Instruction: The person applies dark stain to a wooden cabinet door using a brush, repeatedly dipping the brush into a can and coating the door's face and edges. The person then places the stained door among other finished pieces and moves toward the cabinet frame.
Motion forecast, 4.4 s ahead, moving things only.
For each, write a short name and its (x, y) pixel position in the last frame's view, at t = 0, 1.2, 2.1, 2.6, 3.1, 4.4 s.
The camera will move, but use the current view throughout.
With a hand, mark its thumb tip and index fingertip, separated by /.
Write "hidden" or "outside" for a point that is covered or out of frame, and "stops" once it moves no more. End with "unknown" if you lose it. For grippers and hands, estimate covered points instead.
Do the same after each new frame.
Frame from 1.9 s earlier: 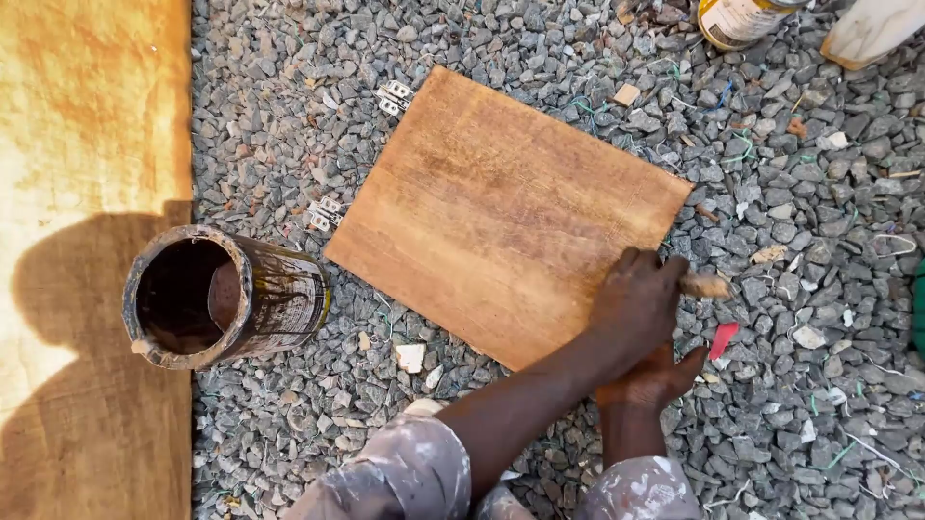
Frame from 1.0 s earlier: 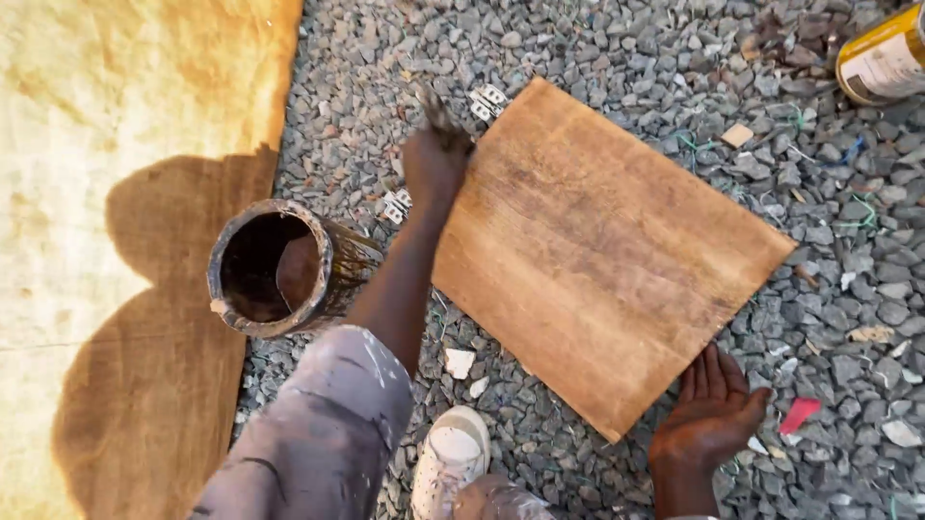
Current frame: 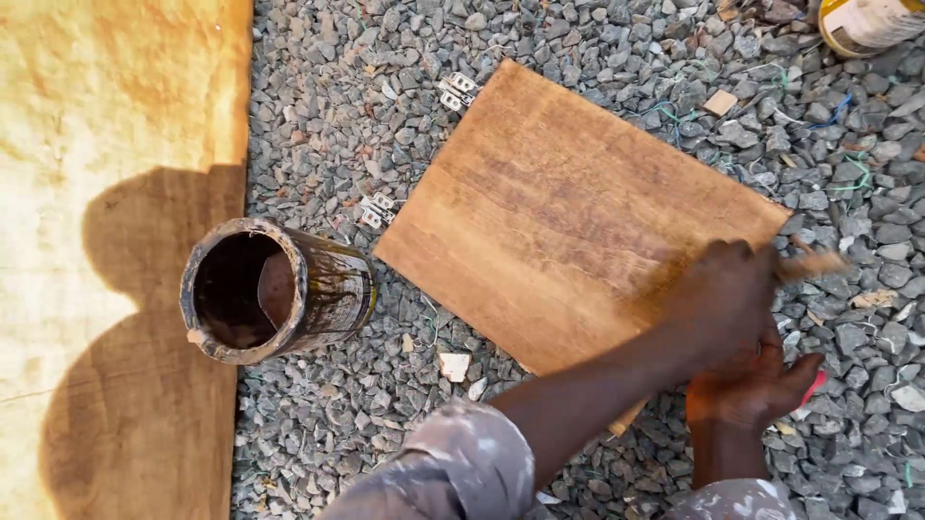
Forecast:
paint brush: (792, 267) (824, 197) (683, 118) (502, 69) (195, 333) (447, 266)
wooden cabinet door with hinges: (581, 235) (574, 231) (586, 238) (581, 239) (575, 264) (564, 239)
left hand: (776, 329)/(788, 280) (788, 214)/(790, 196) (672, 131)/(678, 122) (540, 87)/(522, 90) (236, 346)/(212, 345) (479, 274)/(476, 278)
right hand: (820, 368)/(757, 317) (782, 339)/(744, 306) (819, 342)/(768, 301) (834, 341)/(763, 297) (704, 456)/(688, 428) (719, 415)/(692, 381)

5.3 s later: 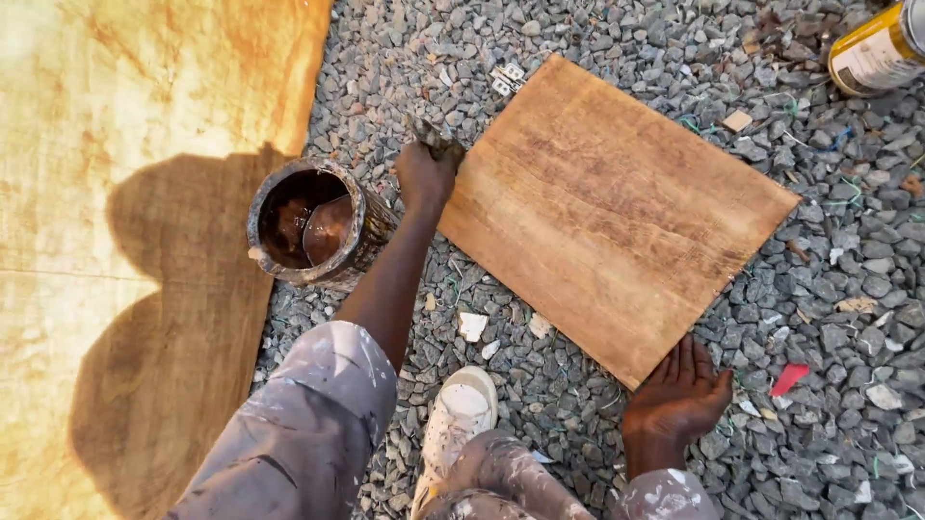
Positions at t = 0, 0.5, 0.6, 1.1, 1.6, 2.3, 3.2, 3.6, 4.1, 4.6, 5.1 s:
paint brush: (434, 142) (528, 183) (453, 137) (666, 341) (696, 268) (603, 259) (292, 188) (150, 270) (455, 249) (518, 256) (441, 202)
wooden cabinet door with hinges: (610, 214) (604, 206) (607, 209) (601, 190) (605, 205) (603, 194) (602, 199) (596, 196) (600, 196) (604, 178) (606, 191)
left hand: (455, 152)/(447, 157) (564, 200)/(556, 226) (476, 155)/(471, 165) (664, 323)/(681, 319) (706, 297)/(679, 296) (620, 271)/(604, 269) (302, 203)/(301, 207) (173, 262)/(177, 270) (488, 256)/(487, 252) (509, 265)/(509, 225) (468, 200)/(458, 217)
right hand: (733, 381)/(699, 339) (737, 376)/(691, 334) (739, 377)/(692, 337) (744, 380)/(694, 330) (741, 393)/(692, 335) (731, 370)/(693, 324) (712, 362)/(683, 340) (694, 367)/(691, 353) (693, 373)/(667, 353) (703, 375)/(666, 343) (707, 389)/(665, 355)

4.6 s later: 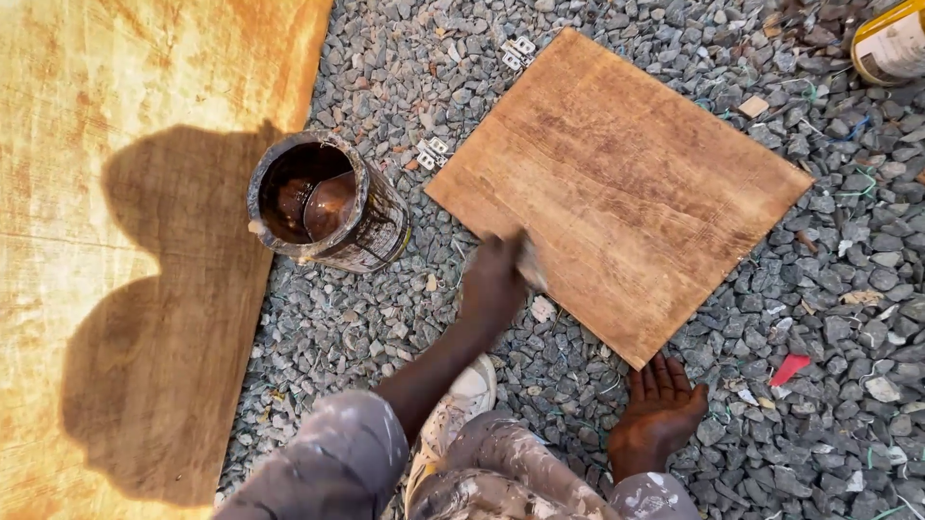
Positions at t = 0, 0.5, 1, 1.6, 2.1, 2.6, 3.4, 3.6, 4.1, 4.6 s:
paint brush: (526, 263) (453, 205) (517, 258) (430, 183) (668, 410) (477, 243) (439, 160) (461, 160) (449, 201) (592, 323)
wooden cabinet door with hinges: (616, 191) (618, 203) (618, 210) (614, 212) (616, 201) (614, 202) (616, 215) (611, 214) (614, 220) (605, 211)
left hand: (517, 271)/(519, 231) (480, 205)/(469, 221) (515, 276)/(514, 236) (452, 191)/(446, 196) (665, 417)/(669, 375) (499, 249)/(494, 246) (454, 171)/(449, 169) (481, 166)/(481, 147) (457, 205)/(448, 189) (603, 338)/(586, 348)
right hand: (707, 392)/(670, 358) (711, 407)/(670, 371) (711, 409)/(671, 375) (715, 412)/(667, 377) (719, 415)/(659, 368) (722, 414)/(669, 365) (717, 416)/(672, 377) (712, 413)/(670, 375) (719, 419)/(671, 384) (708, 406)/(661, 374)

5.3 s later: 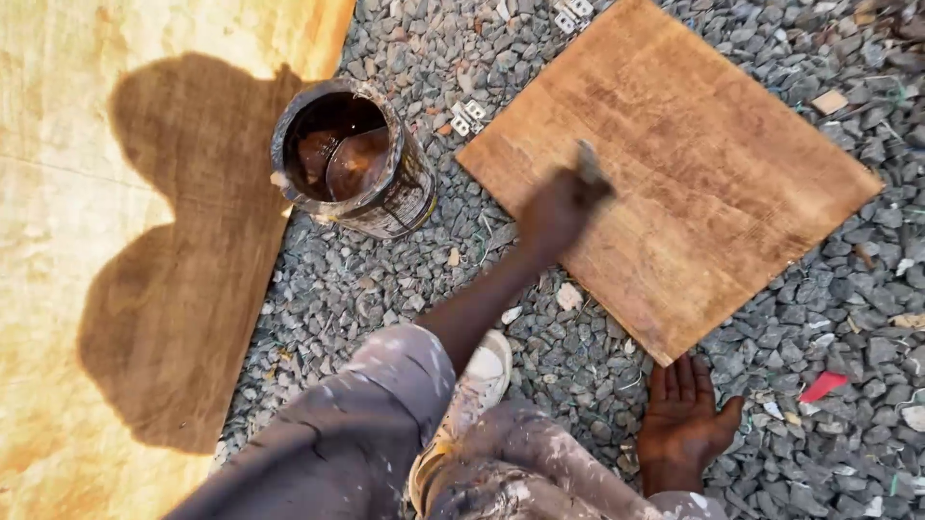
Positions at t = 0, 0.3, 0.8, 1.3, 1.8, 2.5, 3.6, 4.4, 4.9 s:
paint brush: (590, 170) (627, 290) (489, 214) (283, 114) (228, 79) (643, 127) (707, 14) (817, 250) (855, 271)
wooden cabinet door with hinges: (666, 170) (654, 175) (650, 179) (637, 172) (590, 167) (642, 168) (642, 175) (648, 164) (637, 162)
left hand: (612, 190)/(586, 202) (610, 255)/(607, 236) (509, 215)/(506, 191) (319, 127)/(308, 121) (256, 89)/(258, 103) (686, 152)/(666, 148) (733, 40)/(715, 52) (817, 265)/(829, 242) (834, 268)/(835, 251)
right hand: (741, 400)/(696, 358) (739, 400)/(690, 355) (743, 397)/(697, 360) (666, 374)/(626, 372) (683, 332)/(636, 319) (919, 309)/(868, 273) (921, 325)/(850, 264) outside/(859, 260) (919, 334)/(850, 267)

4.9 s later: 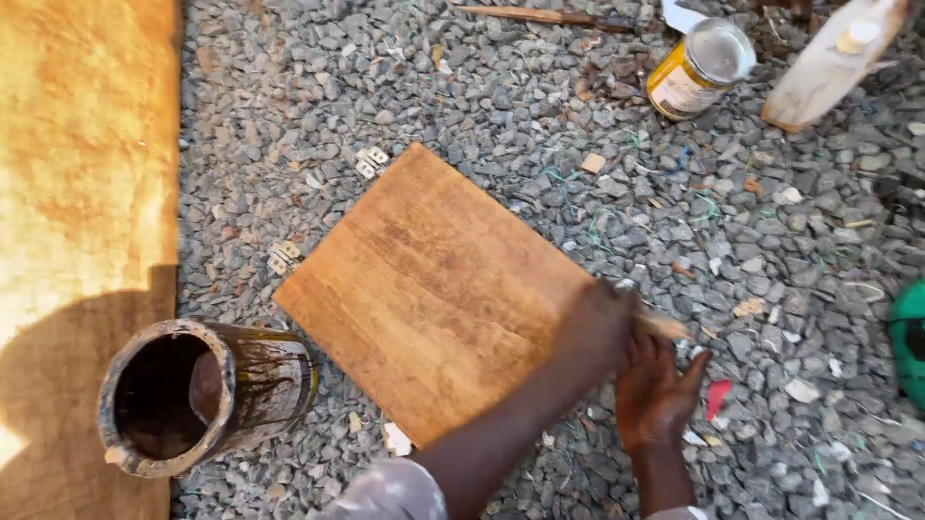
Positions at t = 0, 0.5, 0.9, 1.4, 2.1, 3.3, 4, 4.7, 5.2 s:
paint brush: (647, 319) (359, 102) (553, 324) (515, 266) (608, 304) (51, 439) (432, 308) (571, 345) (294, 194)
left hand: (631, 324)/(627, 307) (390, 132)/(376, 128) (548, 331)/(548, 289) (522, 267)/(529, 247) (597, 291)/(609, 286) (105, 417)/(119, 417) (470, 315)/(455, 309) (558, 337)/(555, 319) (321, 210)/(308, 209)
right hand: (714, 357)/(645, 315) (688, 340)/(628, 303) (686, 340)/(621, 297) (698, 348)/(634, 308) (700, 332)/(636, 289) (576, 399)/(570, 378) (611, 373)/(575, 343) (631, 387)/(574, 347) (631, 383)/(576, 346)

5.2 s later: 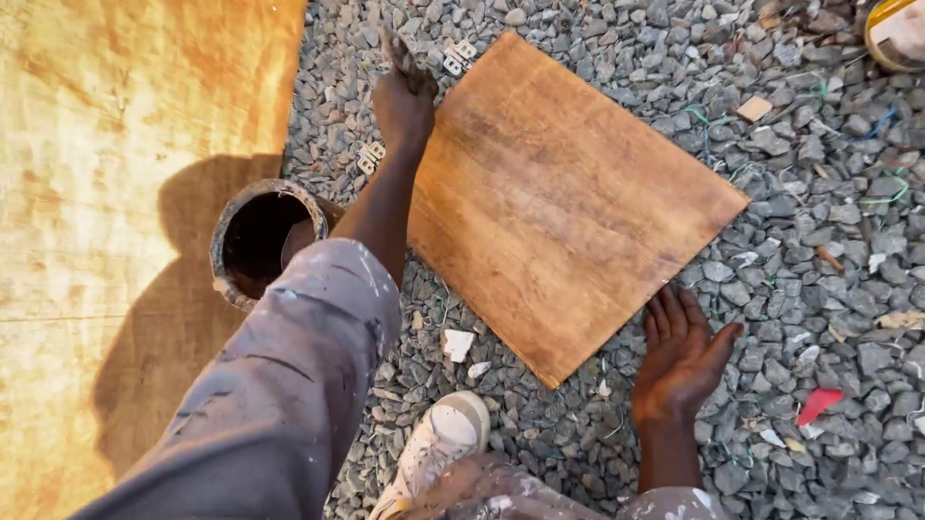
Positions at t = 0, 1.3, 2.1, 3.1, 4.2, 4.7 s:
paint brush: (405, 61) (515, 112) (442, 10) (265, 209) (472, 179) (698, 299)
wooden cabinet door with hinges: (551, 204) (551, 193) (552, 190) (545, 193) (570, 193) (575, 199)
left hand: (428, 85)/(415, 82) (546, 130)/(535, 136) (466, 33)/(458, 31) (273, 239)/(271, 240) (496, 189)/(491, 195) (701, 316)/(694, 287)
right hand: (743, 335)/(677, 286) (759, 315)/(689, 270) (768, 317)/(695, 264) (640, 358)/(602, 373) (736, 361)/(682, 324) (748, 377)/(685, 336)

